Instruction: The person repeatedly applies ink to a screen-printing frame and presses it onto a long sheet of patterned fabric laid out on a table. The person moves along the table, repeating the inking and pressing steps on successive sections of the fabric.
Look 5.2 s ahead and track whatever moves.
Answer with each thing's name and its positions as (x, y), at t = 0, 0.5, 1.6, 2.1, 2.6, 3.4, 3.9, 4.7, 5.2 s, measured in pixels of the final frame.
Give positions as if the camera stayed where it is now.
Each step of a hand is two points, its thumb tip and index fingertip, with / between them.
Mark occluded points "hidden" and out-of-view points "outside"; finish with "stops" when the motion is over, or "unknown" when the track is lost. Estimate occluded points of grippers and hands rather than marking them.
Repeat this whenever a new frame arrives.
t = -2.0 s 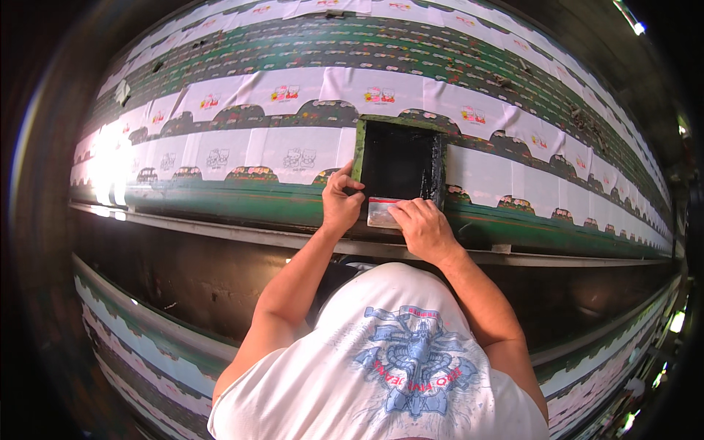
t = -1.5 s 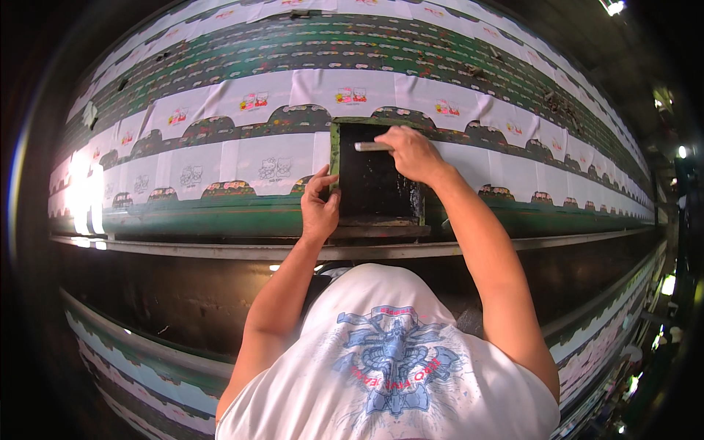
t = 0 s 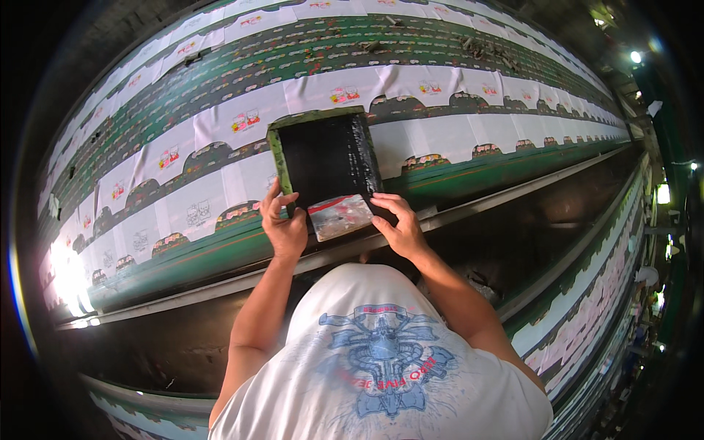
green wooden screen-printing frame: (326, 168) (378, 161) (380, 167) (377, 160) (392, 153) (454, 146) (450, 143) (448, 147) (454, 146)
squeegee with red stripe: (340, 217) (389, 202) (375, 145) (387, 200) (404, 199) (469, 179) (461, 154) (460, 171) (469, 181)
left hand: (296, 211)/(297, 198) (346, 199)/(345, 187) (342, 196)/(346, 175) (349, 192)/(345, 174) (359, 195)/(362, 177) (423, 179)/(424, 169) (429, 176)/(429, 167) (422, 169)/(424, 165) (427, 174)/(426, 158)
right hand: (374, 219)/(374, 201) (419, 207)/(416, 191) (391, 148)/(371, 142) (398, 207)/(384, 198) (438, 197)/(437, 181) (483, 191)/(482, 177) (474, 154)/(464, 151) (471, 176)/(458, 167) (481, 183)/(482, 167)

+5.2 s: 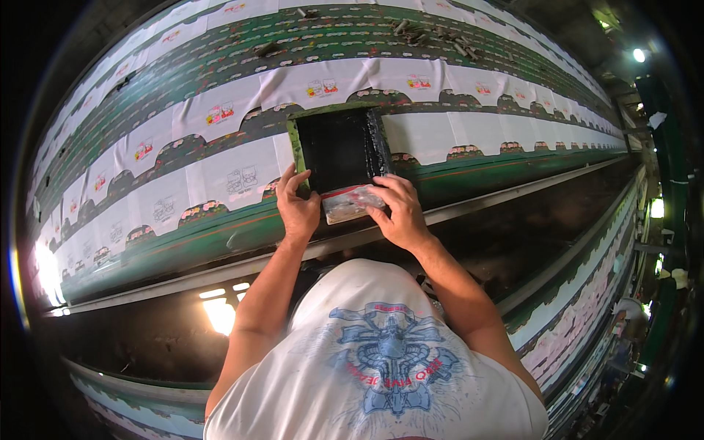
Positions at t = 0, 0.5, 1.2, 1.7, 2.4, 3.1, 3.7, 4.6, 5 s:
green wooden screen-printing frame: (340, 159) (385, 146) (415, 147) (427, 146) (421, 148) (428, 143) (481, 140) stops
squeegee with red stripe: (351, 205) (394, 193) (437, 182) (427, 145) (430, 174) (437, 183) (489, 173) (494, 157) (480, 110)
left hand: (312, 193)/(309, 175) (351, 183)/(354, 170) (386, 176)/(387, 166) (394, 169)/(392, 151) (389, 172)/(391, 157) (394, 176)/(398, 157) (455, 165)/(460, 156) (461, 161)/(459, 143) (462, 156)/(461, 144)
right hand: (370, 207)/(371, 187) (425, 198)/(426, 182) (450, 195)/(449, 179) (441, 145)/(429, 143) (442, 180)/(433, 174) (466, 184)/(466, 169) (509, 181)/(508, 167) (504, 155)/(496, 153) (491, 114)/(480, 109)

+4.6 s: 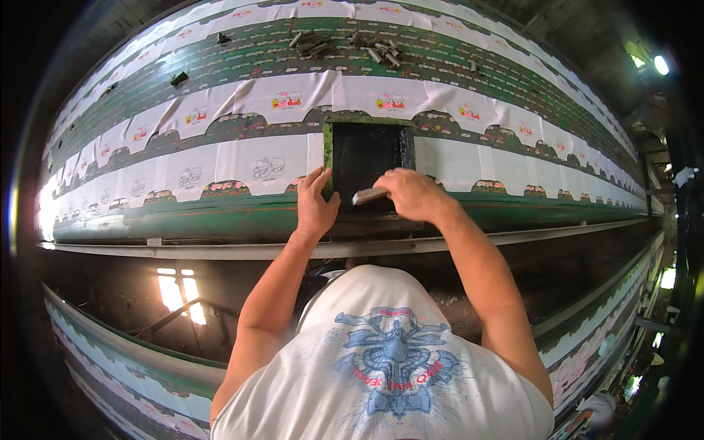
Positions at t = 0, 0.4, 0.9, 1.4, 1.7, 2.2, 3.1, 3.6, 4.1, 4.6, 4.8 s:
green wooden screen-printing frame: (370, 174) (370, 173) (367, 170) (367, 168) (370, 167) (442, 169) (449, 173) (454, 177) (451, 173) (456, 173) (459, 173)
squeegee with red stripe: (373, 195) (371, 131) (367, 192) (367, 211) (371, 211) (439, 213) (452, 208) (447, 142) (450, 201) (456, 212) (451, 213)
left hand: (331, 195)/(330, 172) (325, 190)/(331, 173) (324, 191)/(332, 174) (332, 193)/(329, 169) (330, 194)/(333, 176) (405, 195)/(411, 183) (417, 196)/(417, 183) (418, 193)/(420, 176) (416, 192)/(419, 177) (418, 196)/(418, 175) (421, 195)/(424, 178)
right hand: (392, 194)/(380, 189) (388, 135)/(373, 130) (383, 200)/(369, 189) (369, 228)/(372, 206) (405, 220)/(411, 203) (469, 226)/(472, 209) (466, 217)/(460, 206) (468, 149)/(454, 139) (467, 209)/(456, 198) (473, 218)/(478, 201) (486, 219)/(489, 205)

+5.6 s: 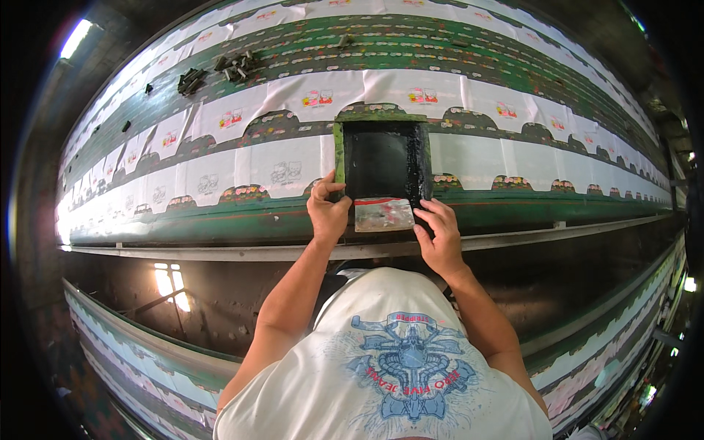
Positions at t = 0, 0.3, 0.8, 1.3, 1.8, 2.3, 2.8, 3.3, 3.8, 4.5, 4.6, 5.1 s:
green wooden screen-printing frame: (382, 170) (383, 171) (386, 171) (384, 166) (385, 162) (377, 151) (367, 133) (360, 147) (379, 165) (466, 169) stops
squeegee with red stripe: (384, 214) (382, 214) (386, 158) (381, 179) (373, 208) (373, 195) (373, 195) (365, 197) (383, 213) (475, 209) stops
left hand: (345, 198)/(343, 187) (348, 198)/(346, 189) (352, 194)/(348, 174) (342, 193)/(347, 177) (338, 185)/(346, 170) (333, 163)/(331, 155) (332, 143)/(329, 145) (327, 159)/(321, 147) (337, 191)/(338, 174) (433, 190)/(435, 182) (434, 189)/(435, 181) (438, 192)/(438, 187)
right hand: (415, 228)/(417, 211) (389, 228)/(382, 209) (402, 161)/(390, 153) (398, 187)/(382, 176) (381, 240)/(383, 221) (433, 339)/(440, 332) (430, 341)/(439, 336) (432, 343)/(439, 337) (443, 349)/(446, 344) (535, 267)/(537, 262) (532, 256)/(535, 251) (484, 215)/(478, 201)

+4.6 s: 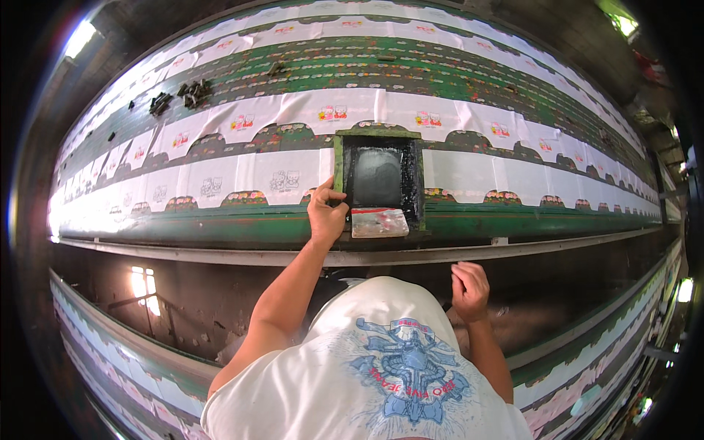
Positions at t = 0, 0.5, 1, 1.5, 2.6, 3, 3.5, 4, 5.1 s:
green wooden screen-printing frame: (378, 184) (380, 181) (382, 186) (378, 191) (411, 178) (462, 187) (460, 187) (468, 186) (466, 183)
squeegee with red stripe: (380, 223) (375, 219) (378, 175) (373, 183) (417, 222) (470, 222) (475, 220) (470, 158) (478, 221)
left hand: (342, 205)/(343, 197) (347, 207)/(346, 203) (343, 197)/(339, 182) (338, 204)/(335, 183) (372, 204)/(375, 188) (425, 207)/(428, 193) (429, 206)/(431, 191) (433, 204)/(436, 183) (431, 205)/(429, 183)
right hand: (453, 276)/(454, 270) (385, 229)/(374, 214) (396, 181)/(383, 173) (387, 194)/(374, 182) (444, 236)/(447, 221) (492, 236)/(494, 222) (476, 231)/(470, 219) (477, 161)/(467, 155) (487, 224)/(491, 207)

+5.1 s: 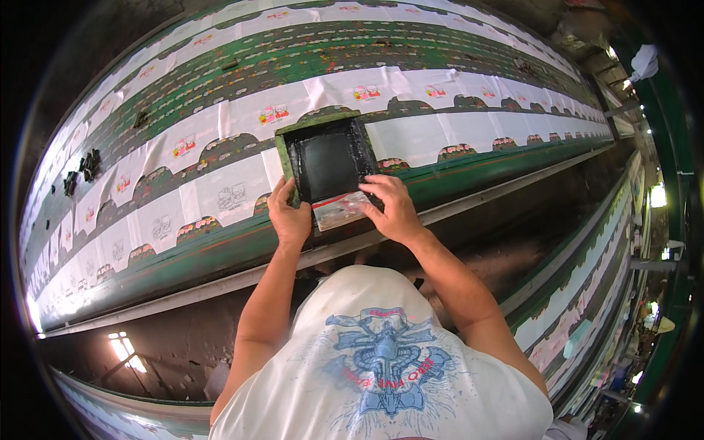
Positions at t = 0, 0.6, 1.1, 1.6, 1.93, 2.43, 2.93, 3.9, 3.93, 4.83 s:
green wooden screen-printing frame: (329, 168) (399, 149) (409, 152) (416, 150) (416, 150) (414, 151) (417, 148) (420, 150) (421, 149) (471, 140)
squeegee with red stripe: (341, 210) (415, 190) (439, 180) (423, 148) (409, 120) (428, 171) (484, 165) (442, 182) (444, 181) (507, 160)
left hand: (302, 203)/(293, 180) (368, 184)/(370, 169) (384, 182)/(384, 167) (389, 174)/(385, 157) (388, 175)/(387, 159) (383, 176)/(385, 159) (393, 172)/(389, 156) (387, 181)/(388, 163) (390, 181)/(391, 163) (454, 163)/(452, 155)
right hand: (360, 207)/(361, 187) (442, 191)/(439, 176) (443, 200)/(441, 183) (437, 146)/(426, 144) (422, 122)/(407, 116) (436, 177)/(422, 170) (505, 218)/(496, 206) (471, 178)/(469, 164) (470, 178)/(468, 164) (497, 177)/(495, 165)

